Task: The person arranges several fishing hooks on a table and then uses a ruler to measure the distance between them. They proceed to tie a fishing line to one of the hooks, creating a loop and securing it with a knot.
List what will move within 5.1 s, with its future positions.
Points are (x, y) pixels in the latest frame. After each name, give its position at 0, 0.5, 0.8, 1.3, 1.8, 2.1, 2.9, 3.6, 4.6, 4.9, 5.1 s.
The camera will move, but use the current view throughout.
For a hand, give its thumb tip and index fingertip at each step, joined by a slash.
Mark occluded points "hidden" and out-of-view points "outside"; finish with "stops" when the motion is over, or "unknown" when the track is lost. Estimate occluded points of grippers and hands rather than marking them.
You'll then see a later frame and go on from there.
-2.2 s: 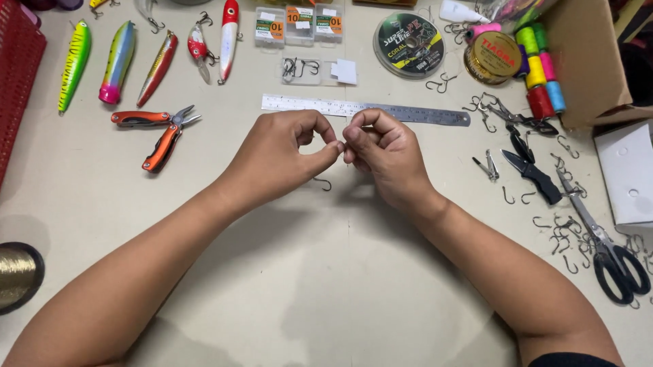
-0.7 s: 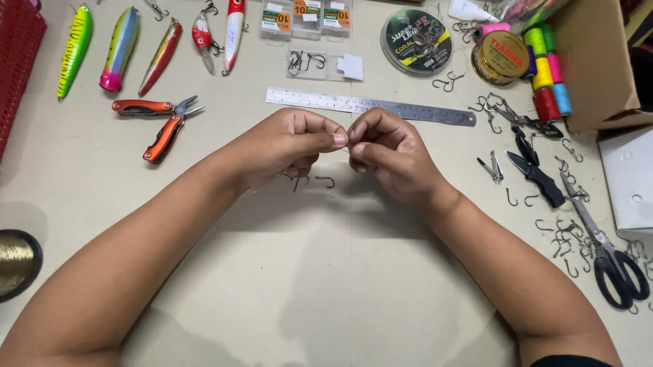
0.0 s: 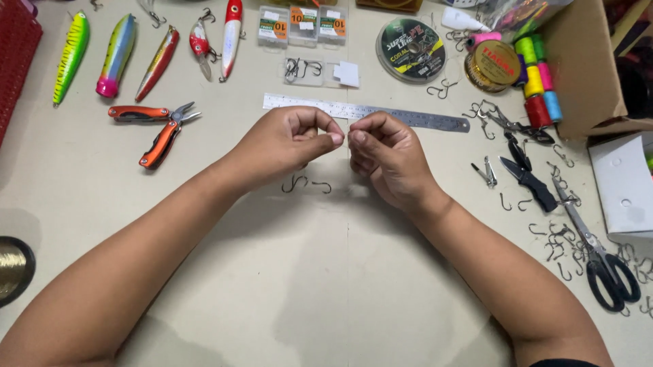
left hand: (335, 142)/(340, 141) (331, 140)/(336, 137) (335, 138)/(342, 136) (332, 139)/(338, 138) (331, 138)/(335, 136) (330, 137)/(335, 135) (327, 136)/(332, 134) (333, 139)/(337, 137) (327, 133)/(330, 130) stops

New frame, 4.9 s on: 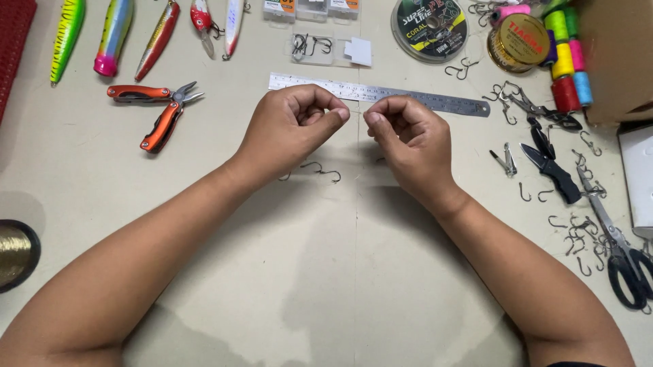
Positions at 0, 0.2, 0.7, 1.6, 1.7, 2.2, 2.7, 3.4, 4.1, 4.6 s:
right hand: (372, 115)/(371, 113) (379, 110)/(375, 111) (389, 107)/(384, 98) (362, 131)/(355, 134) (361, 139)/(353, 143) (390, 121)/(383, 125) (383, 125)/(381, 132) (385, 118)/(380, 123) (389, 118)/(404, 104) (360, 131)/(357, 125)

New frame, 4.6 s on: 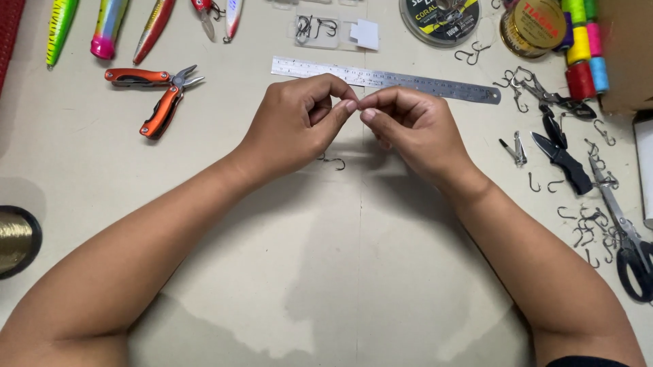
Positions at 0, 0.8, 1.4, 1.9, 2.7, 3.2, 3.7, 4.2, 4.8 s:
thin clear fishing line: (360, 107) (363, 106) (372, 112) (371, 110) (362, 105) (360, 110) (361, 115) (364, 120) (367, 108)
left hand: (346, 104)/(354, 103) (346, 106)/(350, 108) (362, 115)/(360, 116) (351, 110)/(351, 115) (346, 94)/(310, 116) (340, 98)/(307, 120) (346, 105)/(311, 124) (343, 112)/(324, 136) (345, 105)/(315, 119)
right hand: (365, 116)/(362, 110) (378, 111)/(372, 100) (389, 107)/(383, 89) (396, 106)/(397, 88) (378, 105)/(380, 111) (383, 109)/(384, 104) (385, 103)/(403, 89) (384, 108)/(406, 91) (403, 97)/(411, 75)

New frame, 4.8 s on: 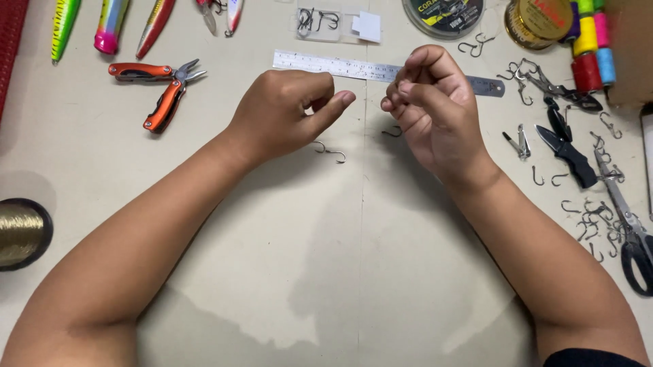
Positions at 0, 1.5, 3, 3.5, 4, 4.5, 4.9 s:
thin clear fishing line: (369, 100) (331, 55) (355, 113) (355, 123) (353, 135) (352, 146) (350, 144)
dark fishing hook: (337, 155) (316, 151) hidden hidden hidden hidden hidden
dark fishing hook: (319, 147) (292, 124) hidden hidden hidden hidden hidden
left hand: (347, 97)/(317, 112) (325, 45)/(329, 46) (333, 103)/(338, 113) (347, 110)/(358, 110) (340, 134)/(347, 146) stops
right hand: (406, 89)/(414, 67) (331, 84)/(327, 54) (375, 114)/(372, 113) (362, 133)/(358, 133) (367, 128)/(360, 130) (376, 134)/(361, 139) (353, 140)/(351, 139)

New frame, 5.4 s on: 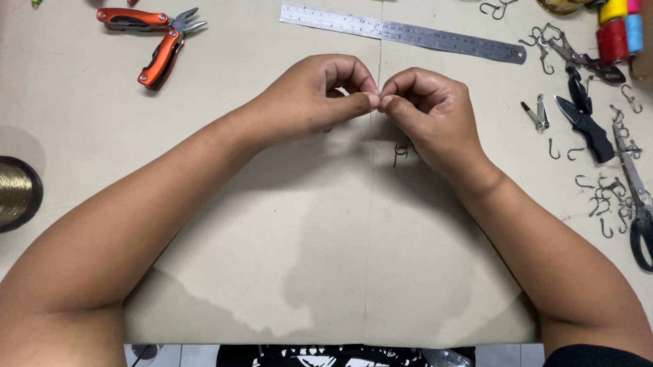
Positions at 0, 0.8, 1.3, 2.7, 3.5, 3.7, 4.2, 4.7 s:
thin clear fishing line: (380, 104) (379, 96) (378, 96) (375, 89) (373, 88) (371, 89) (374, 87) (379, 85)
left hand: (377, 98)/(373, 103) (372, 89)/(370, 96) (372, 89)/(373, 86) (367, 95)/(371, 96) (372, 84)/(371, 92) (371, 84)/(369, 98) (372, 86)/(375, 85) (368, 83)/(371, 83)
right hand: (383, 98)/(384, 107) (390, 96)/(390, 105) (386, 95)/(388, 101) (385, 82)/(382, 75) (370, 91)/(375, 90) (369, 90)/(374, 86) (379, 91)/(380, 96) (387, 87)/(389, 92)

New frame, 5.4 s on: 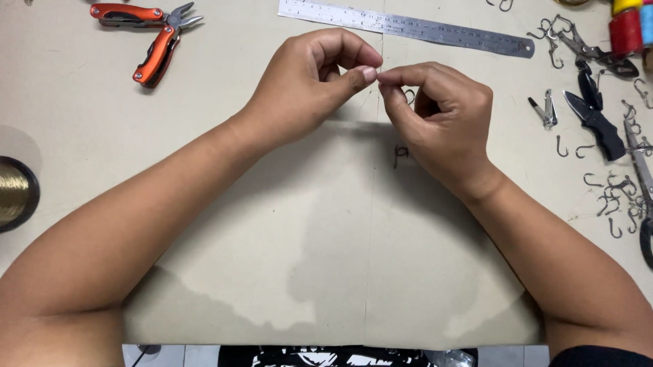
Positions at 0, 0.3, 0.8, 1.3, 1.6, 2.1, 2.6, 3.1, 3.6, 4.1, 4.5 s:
left hand: (375, 70)/(376, 64) (371, 72)/(379, 58) (379, 84)/(385, 79) (373, 75)/(374, 79) (381, 72)/(378, 82) (381, 74)/(384, 88) (376, 67)/(374, 85) (376, 76)/(374, 90) (376, 66)/(373, 77) (377, 72)/(376, 83) (372, 73)/(371, 81)
right hand: (390, 81)/(383, 82) (383, 83)/(379, 78) (388, 81)/(385, 87) (392, 80)/(387, 86) (397, 74)/(393, 77) (395, 74)/(407, 71) (397, 79)/(383, 76) (378, 87)/(378, 85) (380, 82)/(381, 83) stops

